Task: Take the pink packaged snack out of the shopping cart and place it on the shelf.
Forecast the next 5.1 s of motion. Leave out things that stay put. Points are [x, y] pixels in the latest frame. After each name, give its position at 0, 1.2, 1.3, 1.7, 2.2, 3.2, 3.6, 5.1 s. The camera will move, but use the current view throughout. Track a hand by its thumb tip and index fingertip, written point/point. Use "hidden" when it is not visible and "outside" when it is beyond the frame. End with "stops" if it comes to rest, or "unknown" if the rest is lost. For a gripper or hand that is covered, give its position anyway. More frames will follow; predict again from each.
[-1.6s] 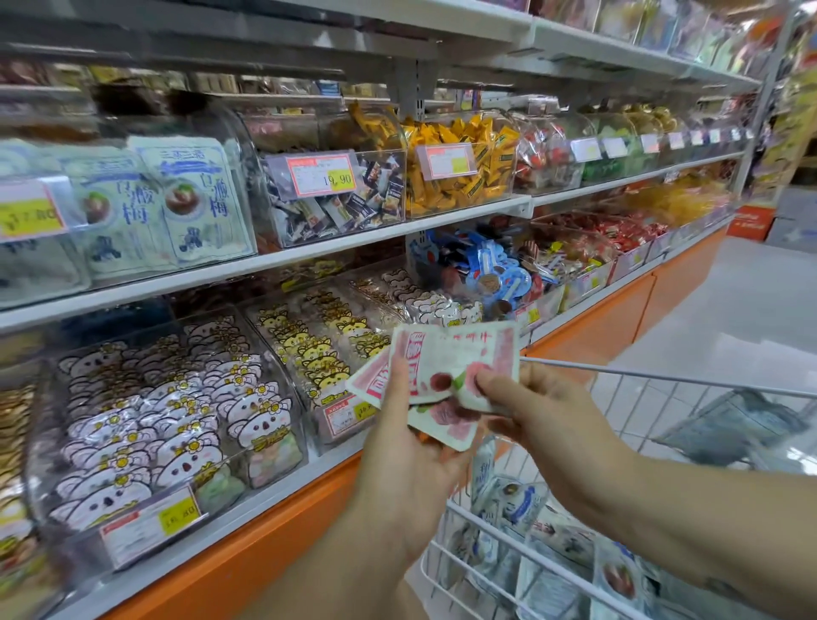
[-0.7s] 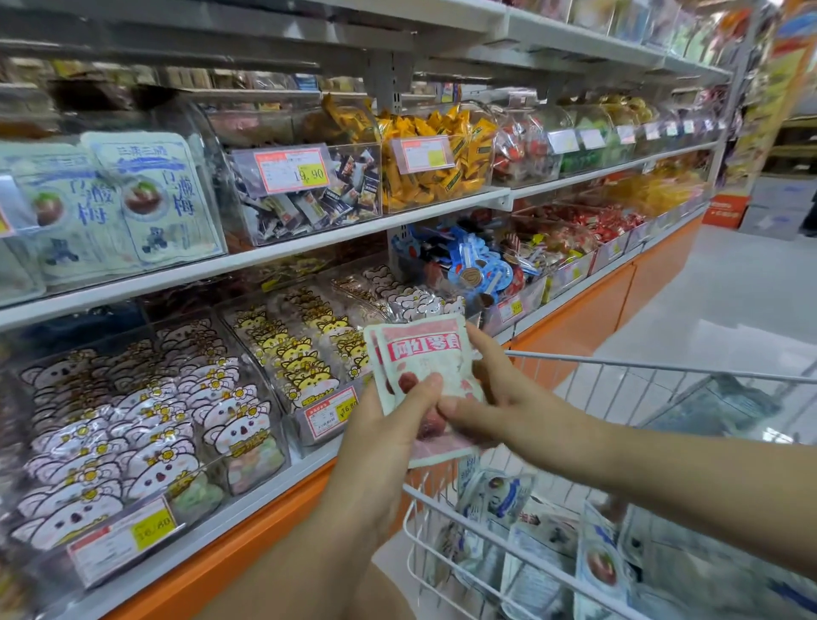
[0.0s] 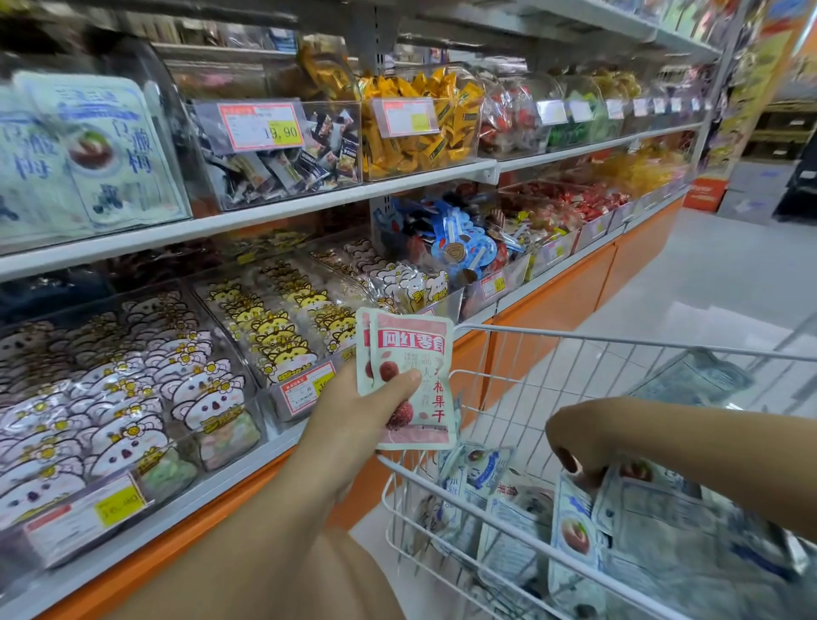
bunch of pink and white snack packets: [408, 380] [2, 465] outside outside hidden outside outside outside
left hand: [413, 377]/[414, 360] outside/[69, 412] outside/[0, 433] outside unknown
right hand: [578, 492]/[583, 468] [118, 478]/[76, 489] [23, 513]/[1, 522] outside unknown

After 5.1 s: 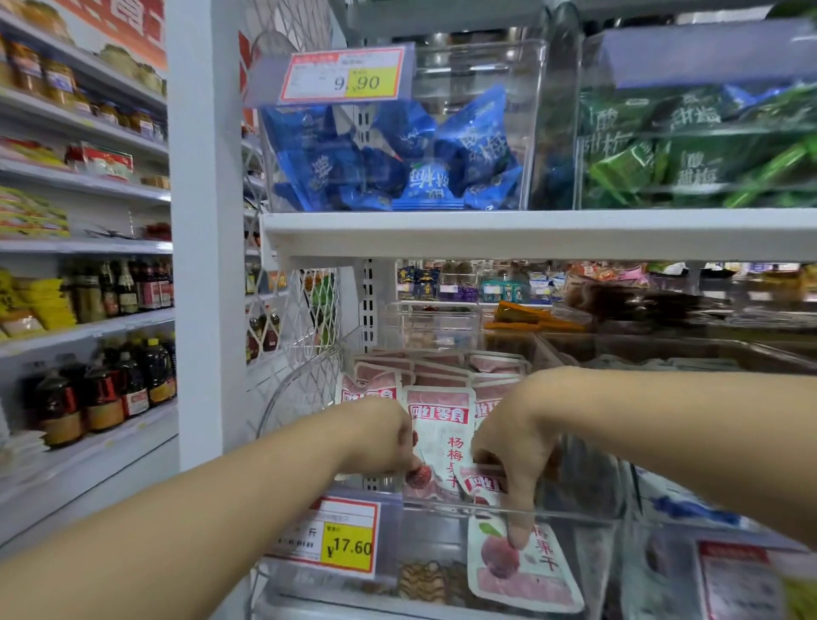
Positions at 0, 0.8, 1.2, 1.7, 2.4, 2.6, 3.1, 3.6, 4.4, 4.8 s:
bunch of pink and white snack packets: [453, 454] [463, 442] [466, 450] [464, 442] stops
left hand: [418, 463]/[399, 465] [429, 491]/[443, 469] [442, 469]/[446, 454] [442, 460]/[447, 444] [454, 459]/[443, 438] [439, 436]/[421, 408] [452, 473]/[423, 378] [440, 462]/[417, 368] [449, 459]/[427, 368] [432, 447]/[427, 387]
right hand: [510, 545]/[501, 484] [515, 447]/[504, 403] [488, 474]/[490, 414] [491, 460]/[497, 413] [479, 458]/[511, 420] [482, 461]/[508, 414] [473, 457]/[503, 413] [486, 441]/[501, 409] [486, 446]/[496, 405] [487, 447]/[493, 404]

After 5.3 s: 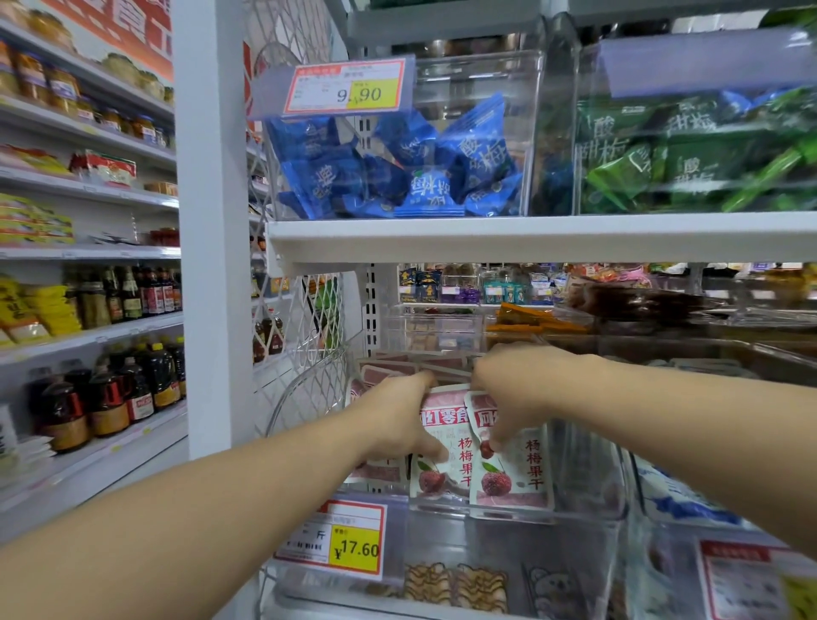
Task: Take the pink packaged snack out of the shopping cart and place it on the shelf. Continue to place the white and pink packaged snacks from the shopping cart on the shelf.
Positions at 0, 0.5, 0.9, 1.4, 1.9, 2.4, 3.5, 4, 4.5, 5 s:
bunch of pink and white snack packets: [462, 447] [455, 442] [454, 443] [457, 441] [500, 488] stops
left hand: [446, 459]/[433, 384] [422, 448]/[428, 411] [420, 449]/[430, 370] [405, 450]/[433, 370] [491, 437]/[504, 363] outside unknown
right hand: [488, 451]/[493, 406] [496, 446]/[505, 402] [491, 444]/[497, 408] [495, 439]/[499, 398] [528, 445]/[510, 392] unknown

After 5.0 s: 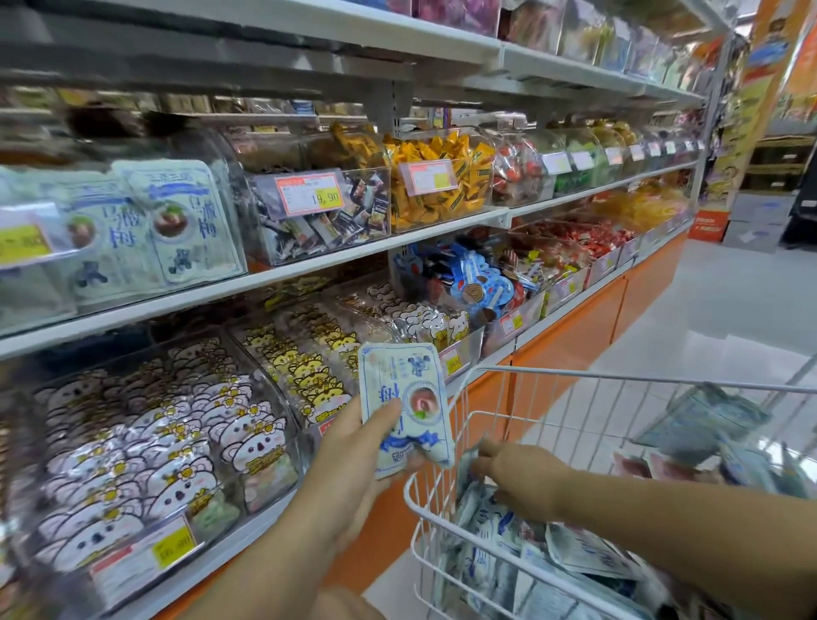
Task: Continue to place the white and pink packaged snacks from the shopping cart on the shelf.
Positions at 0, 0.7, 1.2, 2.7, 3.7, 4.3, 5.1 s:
pale blue plum snack packet: [406, 407] [354, 426] [279, 461] [4, 220] [30, 260] [4, 256] [4, 256]
pale blue plum snack packet: [467, 476] [463, 402] [317, 474] [87, 214] [84, 240] stops
left hand: [400, 411]/[407, 395] [352, 446]/[358, 414] [268, 535]/[292, 450] outside outside [348, 381]/[357, 384] [445, 470]/[459, 474]
right hand: [506, 490]/[475, 467] [505, 359]/[510, 361] [374, 410]/[362, 421] [95, 203]/[87, 166] [79, 189]/[77, 182] [408, 413]/[402, 410] [451, 555]/[479, 544]

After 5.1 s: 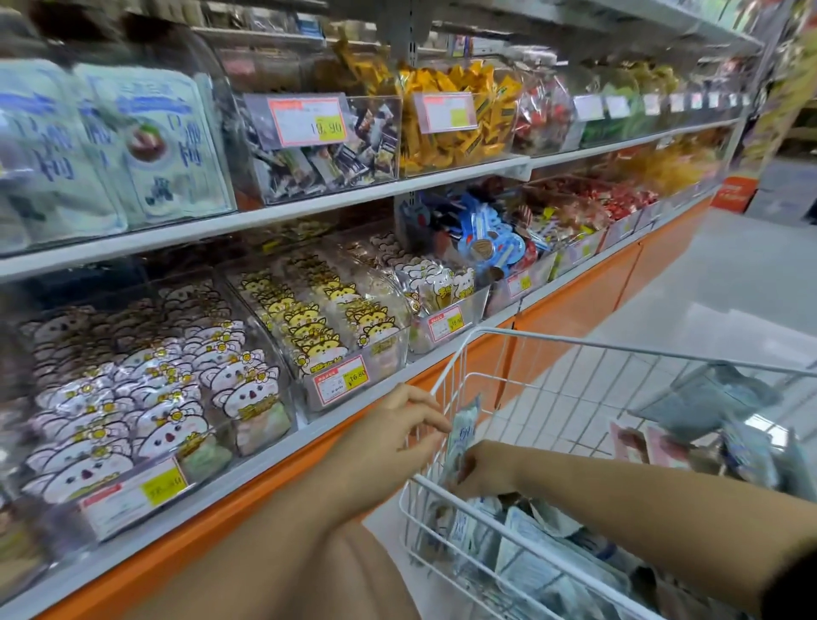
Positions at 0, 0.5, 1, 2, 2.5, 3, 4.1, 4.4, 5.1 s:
pale blue plum snack packet: [470, 522] [477, 485] [428, 337] [17, 181] outside [66, 155] [93, 184] [83, 182] [52, 158]
pale blue plum snack packet: [460, 441] [470, 420] [459, 246] [183, 181] [177, 43] [203, 162] [203, 182] [200, 184] [172, 146]
left hand: [440, 431]/[454, 435] [439, 433]/[452, 440] [398, 361]/[363, 265] [24, 169]/outside outside [36, 105]/outside [43, 101]/[29, 102] [25, 83]/outside [192, 193]/[211, 191]
right hand: [440, 508]/[467, 499] [486, 488]/[481, 450] [453, 329]/[461, 284] [18, 111]/[68, 95] [165, 30]/outside [162, 94]/[132, 63] [134, 102]/[132, 86] [142, 95]/[145, 105] [287, 236]/[270, 196]

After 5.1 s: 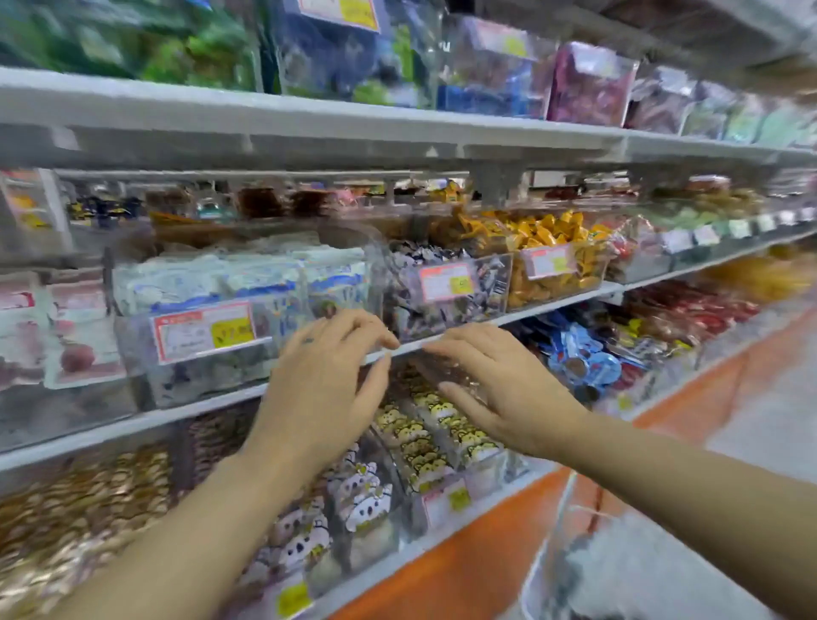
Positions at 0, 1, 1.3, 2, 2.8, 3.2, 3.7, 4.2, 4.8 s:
pair of pink and white snack packets: hidden outside outside [612, 506] [585, 542] [599, 565] [484, 501] [221, 607] outside
pink and white snack packet: hidden hidden hidden hidden outside outside [646, 462] [258, 574] outside
left hand: [387, 360]/[394, 354] [614, 591]/[620, 578] [605, 587]/[614, 579] [621, 530]/[622, 534] [613, 547]/[581, 506] [621, 569]/[591, 520] [504, 473]/[473, 453] [205, 517]/[254, 518] outside
right hand: [442, 385]/[427, 350] outside outside/[775, 609] [650, 503]/[648, 496] outside outside [647, 417]/[666, 428] [322, 596]/[321, 581] outside

